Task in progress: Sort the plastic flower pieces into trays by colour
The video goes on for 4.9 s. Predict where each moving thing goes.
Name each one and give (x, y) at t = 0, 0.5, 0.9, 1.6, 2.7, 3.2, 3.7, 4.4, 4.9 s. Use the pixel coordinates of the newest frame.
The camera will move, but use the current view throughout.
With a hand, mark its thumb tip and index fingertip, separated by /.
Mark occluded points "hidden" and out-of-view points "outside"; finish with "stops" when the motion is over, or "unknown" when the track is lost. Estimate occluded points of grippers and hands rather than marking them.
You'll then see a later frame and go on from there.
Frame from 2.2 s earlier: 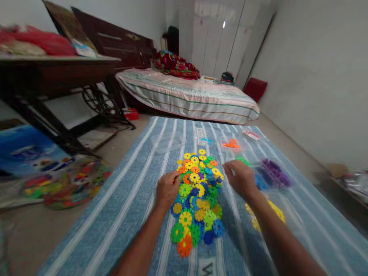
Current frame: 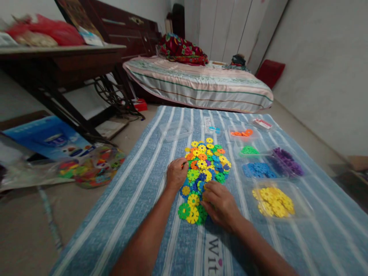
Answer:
yellow flower piece: (193, 215) (193, 216) (219, 214) (266, 211) hidden hidden hidden hidden hidden
yellow flower piece: (193, 200) (193, 200) (193, 200) (193, 200) hidden (192, 202) (286, 201) hidden hidden
yellow flower piece: hidden hidden hidden hidden hidden hidden (193, 202) (193, 202) (209, 195)
right hand: (203, 201)/(201, 197) (189, 223)/(191, 208) (198, 211)/(198, 210) (256, 199)/(255, 199) (180, 217)/(181, 202) (190, 213)/(191, 215) (274, 192)/(277, 194) (190, 205)/(193, 197) (209, 201)/(206, 202)

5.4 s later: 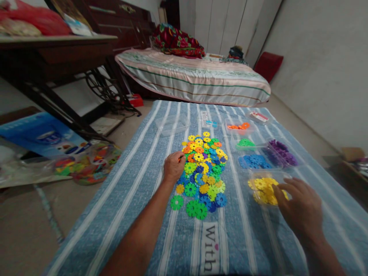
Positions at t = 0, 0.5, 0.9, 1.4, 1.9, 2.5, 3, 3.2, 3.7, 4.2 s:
green flower piece: (200, 211) (200, 211) (200, 211) (200, 211) (200, 211) (200, 211) (200, 207) (216, 173) hidden hidden
right hand: (275, 187)/(278, 189) (208, 209)/(207, 207) (188, 216)/(191, 204) (193, 207)/(195, 207) (240, 153)/(240, 153) (202, 217)/(199, 204) (207, 207)/(205, 208) (220, 176)/(220, 179) (224, 178)/(220, 179) (199, 213)/(197, 201)

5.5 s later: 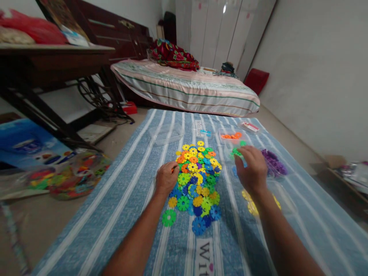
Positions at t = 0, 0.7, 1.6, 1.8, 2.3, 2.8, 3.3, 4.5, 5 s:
blue flower piece: (198, 226) (198, 226) (221, 195) (248, 173) hidden hidden hidden hidden hidden
blue flower piece: (215, 212) (215, 212) (215, 212) (215, 212) (215, 212) (221, 213) (239, 182) hidden hidden
right hand: (236, 156)/(234, 153) (200, 231)/(200, 216) (225, 195)/(224, 198) (244, 178)/(243, 174) (214, 217)/(212, 203) (218, 219)/(218, 205) (237, 190)/(242, 177) (209, 224)/(210, 207) (211, 224)/(212, 212)

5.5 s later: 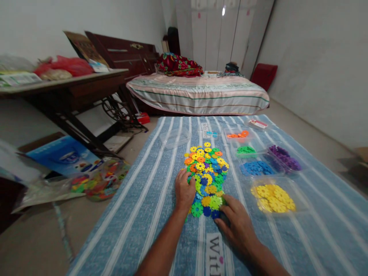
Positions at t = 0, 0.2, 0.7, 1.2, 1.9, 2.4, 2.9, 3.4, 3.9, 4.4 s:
dark blue flower piece: (216, 214) (216, 214) (216, 214) (216, 214) (216, 214) (216, 214) (216, 216) (216, 223) (174, 153) (167, 148)
left hand: (191, 178)/(193, 175) (192, 180)/(194, 177) (191, 187)/(194, 185) (209, 215)/(210, 206) (211, 216)/(210, 215) (211, 218)/(211, 220) (210, 220)/(208, 219) (208, 227)/(211, 231) (174, 156)/(173, 158) (166, 151)/(166, 150)
right hand: (220, 218)/(219, 211) (221, 216)/(218, 212) (223, 212)/(219, 212) (219, 202)/(216, 206) (225, 165)/(222, 167) (224, 167)/(221, 169) (224, 167)/(221, 170) (223, 168)/(220, 170) (219, 169)/(218, 171) (219, 170)/(217, 172)

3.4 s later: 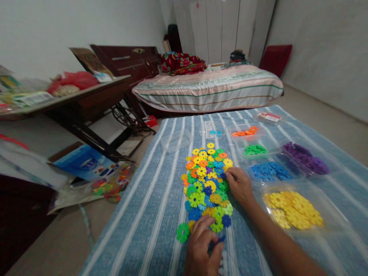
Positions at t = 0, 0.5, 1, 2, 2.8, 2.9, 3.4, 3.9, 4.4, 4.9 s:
clear plastic tray: (177, 142) (177, 142) (173, 146) (171, 164) (174, 162) (173, 163) (169, 162) stops
dark blue flower piece: (219, 241) (172, 159) (168, 153) (164, 165) (169, 168) (169, 168) (167, 167) stops
dark blue flower piece: (226, 221) (226, 221) (226, 221) (226, 221) (226, 221) (226, 221) (226, 221) (226, 221) (231, 222) (168, 158)
left hand: (213, 242)/(215, 247) (173, 162)/(172, 164) (168, 156)/(167, 155) (163, 167)/(164, 167) (174, 172)/(173, 171) (176, 179)/(176, 175) (170, 171)/(173, 174) (209, 207)/(208, 210) (231, 225)/(230, 228) (166, 159)/(167, 159)

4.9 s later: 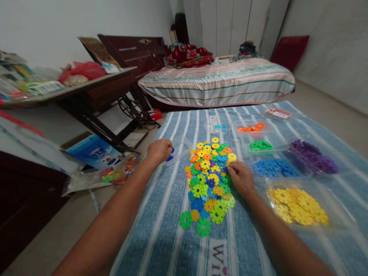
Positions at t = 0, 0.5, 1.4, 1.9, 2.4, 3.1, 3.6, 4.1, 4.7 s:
green flower piece: (186, 220) (186, 220) (186, 220) (237, 148) hidden hidden hidden hidden hidden
green flower piece: (204, 227) (204, 227) (204, 227) (204, 227) (204, 227) (206, 227) (248, 137) hidden hidden
left hand: (170, 150)/(172, 151) (168, 155)/(169, 156) (186, 220)/(181, 221) (235, 150)/(233, 147) (209, 190)/(207, 194) (204, 225)/(200, 225) (240, 141)/(237, 138) (198, 188)/(194, 192) (198, 219)/(193, 224)

